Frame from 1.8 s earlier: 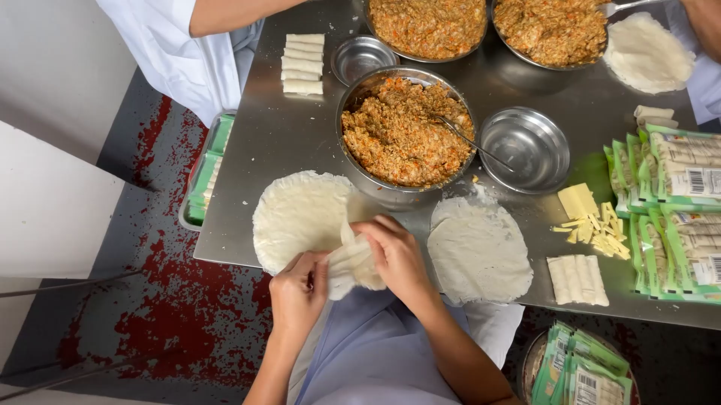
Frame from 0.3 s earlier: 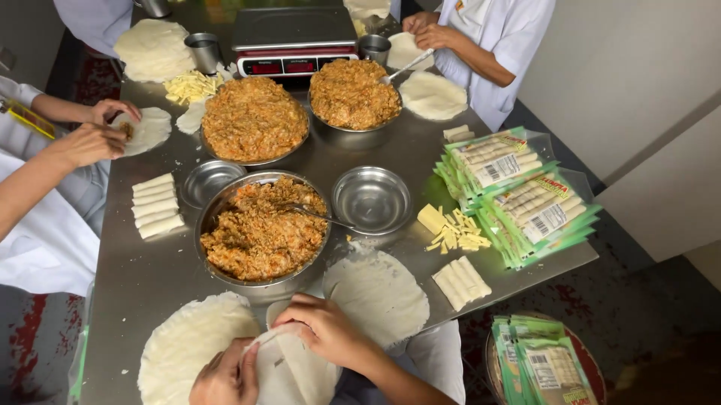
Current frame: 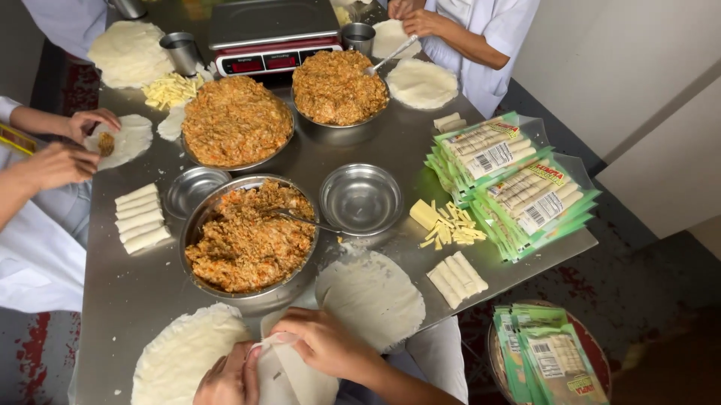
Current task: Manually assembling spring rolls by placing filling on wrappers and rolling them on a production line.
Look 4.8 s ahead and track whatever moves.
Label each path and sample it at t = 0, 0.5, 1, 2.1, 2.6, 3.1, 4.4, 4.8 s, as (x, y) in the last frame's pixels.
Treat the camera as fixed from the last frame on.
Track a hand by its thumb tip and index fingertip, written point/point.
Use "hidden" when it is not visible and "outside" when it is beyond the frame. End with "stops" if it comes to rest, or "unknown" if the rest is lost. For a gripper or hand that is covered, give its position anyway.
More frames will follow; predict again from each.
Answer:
thin spring roll wrapper: (300, 362) (301, 371) (302, 363) (340, 346) (383, 339) (369, 332) (464, 338) (437, 323)
thin spring roll wrapper: (276, 378) (257, 379) (257, 370) (264, 394) (288, 386) (299, 351) (379, 305) (368, 302)
thin spring roll wrapper: (372, 297) (372, 297) (372, 297) (372, 297) (372, 297) (372, 297) (372, 297) (353, 306)
left hand: (254, 351)/(256, 343) (236, 363)/(238, 354) (242, 351)/(246, 344) (214, 365)/(226, 373) (227, 374)/(234, 349) (255, 349)/(257, 345) (383, 323)/(357, 268) (349, 300)/(330, 294)
right hand: (295, 337)/(275, 336) (283, 328)/(279, 328) (304, 325)/(293, 327) (356, 303)/(352, 304) (420, 300)/(417, 299) (389, 293)/(387, 291) (490, 325)/(484, 311) (453, 323)/(458, 325)

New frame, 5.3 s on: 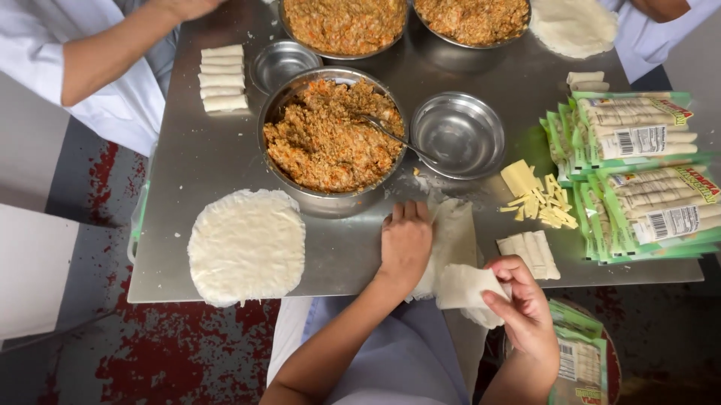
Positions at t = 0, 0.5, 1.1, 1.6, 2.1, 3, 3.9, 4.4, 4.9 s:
thin spring roll wrapper: (471, 292) (471, 298) (447, 313) (433, 339) (400, 278) (387, 237) (397, 244) stops
thin spring roll wrapper: (451, 239) (451, 239) (445, 252) (316, 266) (252, 254) stops
thin spring roll wrapper: (421, 250) (362, 268) (249, 249) hidden hidden hidden hidden hidden hidden
left hand: (418, 216)/(418, 220) (344, 228)/(342, 219) (435, 235)/(417, 210) (278, 248)/(279, 239) (389, 266)/(388, 264) (396, 287)/(404, 280) (402, 281)/(408, 255) (363, 265)/(365, 247) (356, 258)/(361, 243)
right hand: (487, 292)/(489, 275) (487, 288)/(495, 287) (465, 312)/(456, 311) (449, 342)/(442, 334) (414, 244)/(416, 245) (425, 219)/(434, 213) (445, 219)/(456, 185) (430, 200)/(416, 183) (397, 229)/(405, 187)

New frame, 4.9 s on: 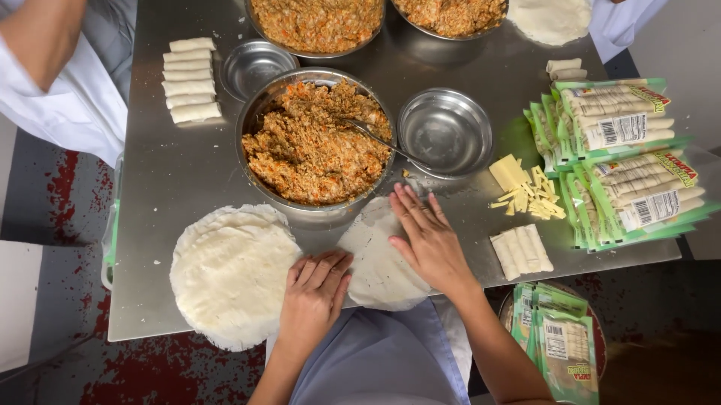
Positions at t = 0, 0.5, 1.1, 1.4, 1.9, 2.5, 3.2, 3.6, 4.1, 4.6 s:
metal fork: (391, 145) (382, 139) (360, 87) (345, 95) (330, 108) (365, 148) (427, 241) (447, 257) (433, 267) (420, 277)
left hand: (348, 273)/(351, 256) (352, 270)/(350, 258) (356, 263)/(351, 247) (355, 263)/(349, 249) (353, 263)/(348, 250) (354, 263)/(349, 250) (352, 277)/(350, 259) (374, 297)/(371, 284) (363, 297)/(366, 288) (363, 295)/(366, 287)
right hand: (387, 238)/(391, 195) (391, 160)/(394, 129) (385, 74)/(381, 76) (364, 100)/(356, 109) (336, 115)/(332, 123) (384, 148)/(385, 160) (437, 237)/(437, 240) (467, 258)/(468, 253) (450, 265)/(460, 272) (434, 276)/(440, 283)

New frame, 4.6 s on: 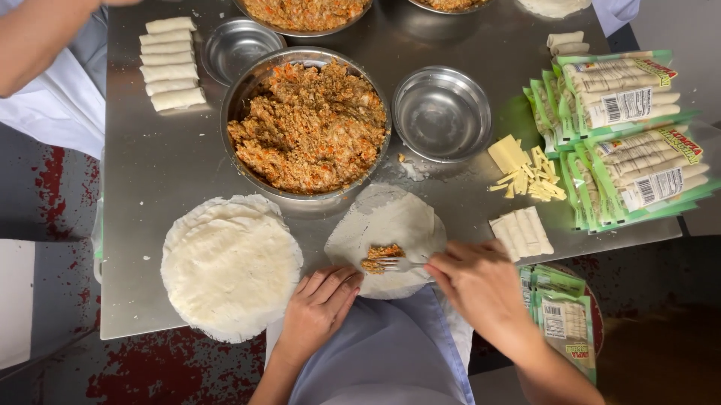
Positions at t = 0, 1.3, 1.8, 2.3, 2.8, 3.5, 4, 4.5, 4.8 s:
metal fork: (415, 264) (437, 256) (396, 138) (401, 172) (436, 254) (357, 123) (373, 134) stops
right hand: (429, 263)/(435, 270) (452, 254)/(456, 261) (422, 129)/(431, 161) (414, 167)/(418, 174) (450, 254)/(452, 252) (369, 139)/(367, 158) (563, 189)/(558, 181) (542, 167)/(539, 160) (526, 154)/(528, 162)

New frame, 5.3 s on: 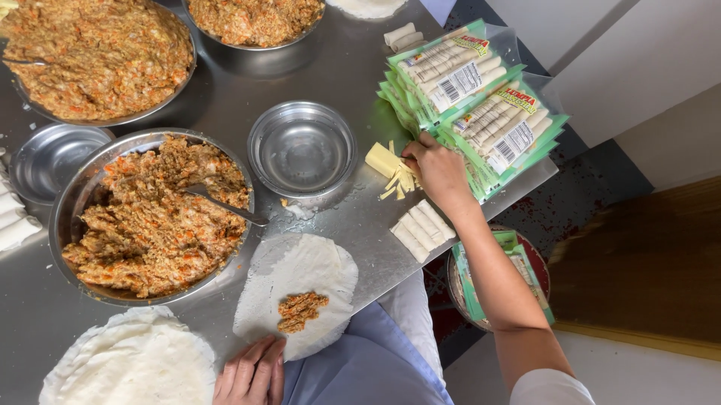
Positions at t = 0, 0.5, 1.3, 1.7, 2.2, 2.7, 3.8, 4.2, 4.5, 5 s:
small cheese strip: hidden hidden hidden (416, 174) (363, 230) (293, 316) hidden hidden hidden hidden
left hand: (276, 349)/(283, 337) (276, 350)/(281, 339) (275, 351)/(281, 340) (274, 352)/(279, 338) (277, 355)/(277, 342) (279, 358)/(280, 342) (292, 316)/(287, 311) (295, 325)/(288, 323) (306, 322)/(291, 328) (295, 317)/(287, 312)
right hand: (407, 159)/(407, 157) (421, 164)/(418, 165) (411, 188)/(412, 183) (421, 177)/(416, 170) (372, 237)/(361, 228) (309, 301)/(300, 297) (299, 321)/(286, 302) (300, 327)/(304, 315) (301, 328)/(300, 320) (299, 332)/(286, 312)

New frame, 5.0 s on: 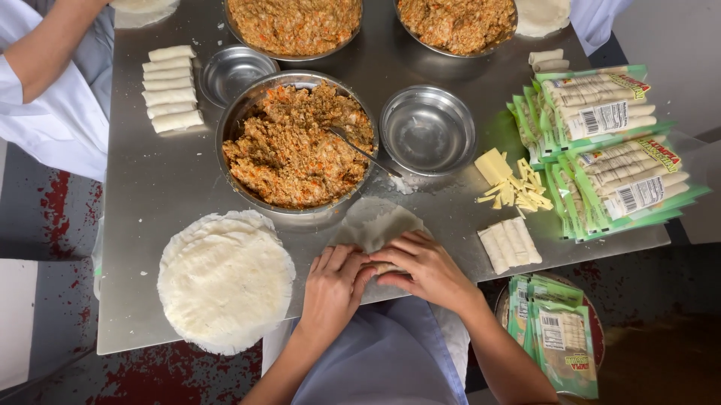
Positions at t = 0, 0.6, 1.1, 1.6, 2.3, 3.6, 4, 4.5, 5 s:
thin spring roll wrapper: (380, 242) (379, 244) (377, 243) (374, 237) (373, 234) (369, 221) (369, 221) (372, 225) (370, 213)
left hand: (373, 267)/(366, 261) (353, 287)/(351, 256) (333, 273)/(325, 276) (373, 272)/(372, 267) (369, 259)/(365, 260) (367, 240)/(368, 235) (363, 238)/(368, 228) (356, 230)/(364, 223) (357, 216)/(361, 211)
right hand: (375, 280)/(371, 259) (391, 292)/(401, 253) (418, 261)/(412, 254) (388, 268)/(395, 239) (386, 259)/(378, 252) (390, 193)/(397, 181) (395, 214)/(388, 197) (373, 236)/(373, 222) (370, 223)/(377, 216)

